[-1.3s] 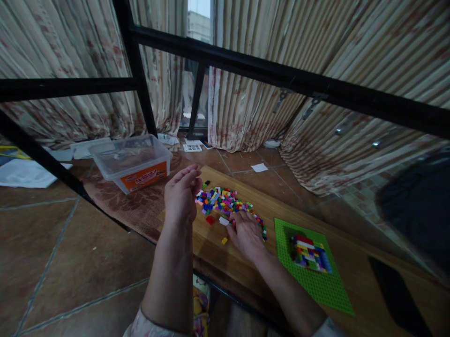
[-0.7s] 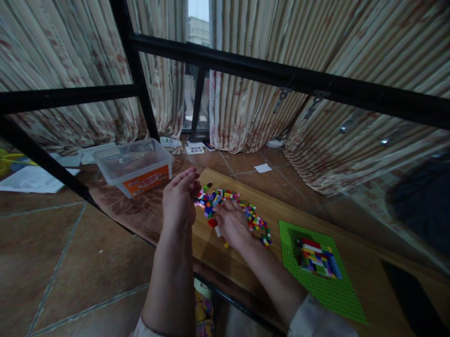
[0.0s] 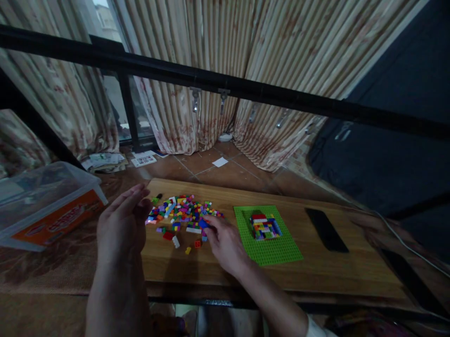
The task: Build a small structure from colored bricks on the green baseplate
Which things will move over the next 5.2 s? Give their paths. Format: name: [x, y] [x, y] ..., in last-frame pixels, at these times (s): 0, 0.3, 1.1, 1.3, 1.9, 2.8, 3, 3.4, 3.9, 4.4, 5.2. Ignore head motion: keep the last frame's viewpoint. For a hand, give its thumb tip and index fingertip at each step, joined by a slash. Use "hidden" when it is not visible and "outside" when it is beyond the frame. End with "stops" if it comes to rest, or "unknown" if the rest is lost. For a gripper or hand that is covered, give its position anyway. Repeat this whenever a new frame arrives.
long blue brick: [203, 224] [275, 229] [259, 225] [258, 224] [259, 223] [266, 230] stops
long white brick: [193, 230] [193, 230] [193, 230] [193, 230] [193, 230] [193, 230] [193, 230] [195, 227] [198, 223] [201, 218] hidden
left hand: [146, 191]/[143, 188] [229, 206]/[228, 201] [253, 223]/[255, 213] [253, 223]/[256, 217] [253, 221]/[253, 212] [257, 224]/[259, 218] [261, 227]/[260, 220] [215, 196]/[215, 190] [175, 191]/[175, 187] [186, 190]/[185, 189] [273, 226]/[273, 229]
right hand: [207, 229]/[202, 219] [281, 233]/[279, 232] [267, 224]/[260, 222] [266, 222]/[261, 222] [266, 219]/[262, 216] [279, 226]/[273, 220] [281, 231]/[277, 224] [229, 234]/[224, 231] [195, 228]/[190, 224] [204, 221]/[199, 207] [275, 228]/[271, 226]

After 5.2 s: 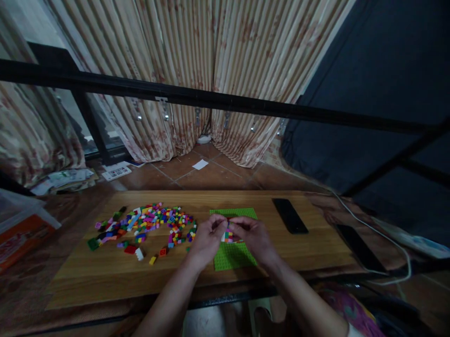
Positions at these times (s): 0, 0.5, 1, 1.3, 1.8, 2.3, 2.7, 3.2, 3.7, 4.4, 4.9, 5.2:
long white brick: hidden hidden [245, 217] [235, 222] stops
left hand: [228, 223]/[230, 226] [231, 224]/[231, 224] [228, 226]/[231, 225] [228, 226]/[231, 226] [228, 227]/[231, 226] [226, 229]/[229, 227] [226, 230]/[229, 227] [227, 231]/[229, 228] stops
right hand: [229, 225]/[228, 224] [246, 215]/[244, 217] [251, 223]/[248, 223] [245, 222]/[240, 224] [240, 226]/[238, 229] [247, 221]/[244, 224] [244, 218]/[246, 212] [240, 221]/[241, 215] [239, 221]/[241, 216] stops

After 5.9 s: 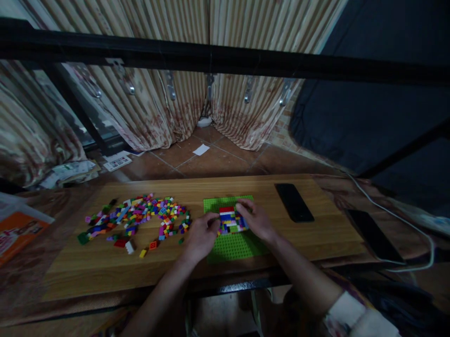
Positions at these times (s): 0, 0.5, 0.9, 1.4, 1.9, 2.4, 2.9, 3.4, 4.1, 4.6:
left hand: [218, 221]/[222, 219] [223, 220]/[222, 210] [227, 221]/[225, 210] [229, 223]/[228, 217] [219, 225]/[223, 216] [220, 228]/[224, 218] [219, 227]/[224, 217] [220, 227]/[224, 217] [220, 228]/[224, 217] [223, 223]/[224, 214]
right hand: [238, 206]/[237, 202] [238, 209]/[235, 209] [227, 221]/[225, 223] [232, 216]/[231, 220] [240, 217]/[238, 218] [235, 217]/[235, 217] [243, 211]/[241, 210] [239, 213]/[239, 208] [235, 213]/[237, 205] [241, 206]/[241, 202]

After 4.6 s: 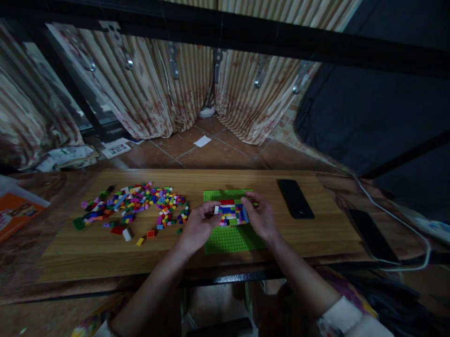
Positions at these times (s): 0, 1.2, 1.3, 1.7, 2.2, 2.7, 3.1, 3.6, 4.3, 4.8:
right hand: [243, 199]/[243, 195] [245, 207]/[244, 207] [244, 208]/[243, 209] [239, 208]/[237, 209] [244, 205]/[242, 204] [239, 206]/[242, 203] [239, 206]/[241, 204] [233, 215]/[231, 215] [246, 204]/[246, 205] [244, 208]/[240, 210]

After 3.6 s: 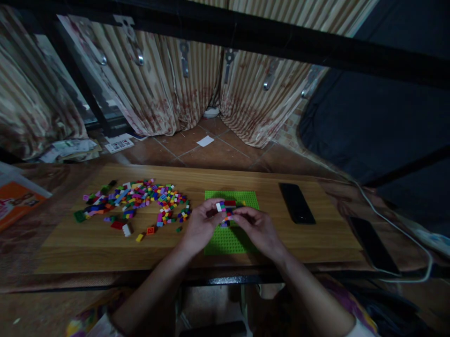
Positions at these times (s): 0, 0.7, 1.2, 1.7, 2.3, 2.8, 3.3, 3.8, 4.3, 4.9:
handful of small colored bricks: [219, 207] [218, 208] [215, 208] [214, 208] [214, 208] [216, 208] [221, 208] [218, 207] [223, 218] hidden
small orange brick: hidden hidden hidden hidden hidden hidden hidden [247, 206] [233, 215] [228, 212]
left hand: [228, 214]/[227, 204] [228, 217]/[227, 203] [224, 214]/[223, 202] [224, 215]/[225, 204] [222, 216]/[224, 204] [224, 216]/[224, 203] [230, 217]/[228, 203] [228, 217]/[226, 203] [237, 219]/[238, 224] [226, 212]/[229, 214]
right hand: [235, 216]/[232, 216] [248, 206]/[247, 206] [245, 209]/[241, 211] [245, 209]/[241, 215] [251, 203]/[249, 204] [240, 205]/[243, 206] [231, 217]/[229, 217] [249, 206]/[250, 206] [235, 216]/[234, 218] [248, 210]/[247, 210]

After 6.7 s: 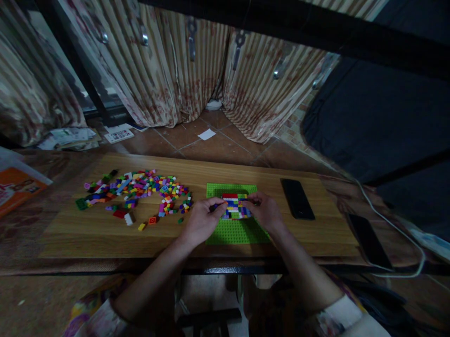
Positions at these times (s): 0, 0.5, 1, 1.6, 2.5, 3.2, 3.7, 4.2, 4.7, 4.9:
handful of small colored bricks: hidden hidden [221, 207] hidden hidden [218, 207] [229, 208] [231, 214] [220, 207] [218, 207]
small orange brick: [226, 204] [232, 207] [249, 202] [243, 208] [244, 206] hidden hidden hidden hidden hidden
left hand: [227, 205]/[230, 208] [232, 210]/[238, 211] [228, 204]/[233, 210] [227, 206]/[232, 208] [225, 206]/[230, 206] [220, 210]/[225, 193] [236, 210]/[233, 193] [235, 212]/[238, 204] [222, 203]/[224, 197] [220, 202]/[222, 196]
right hand: [243, 202]/[247, 200] [235, 210]/[230, 207] [251, 204]/[250, 205] [245, 209]/[245, 209] [243, 205]/[248, 206] [248, 196]/[250, 202] [235, 210]/[235, 208] [238, 206]/[236, 209] [252, 201]/[250, 197] [248, 204]/[243, 201]

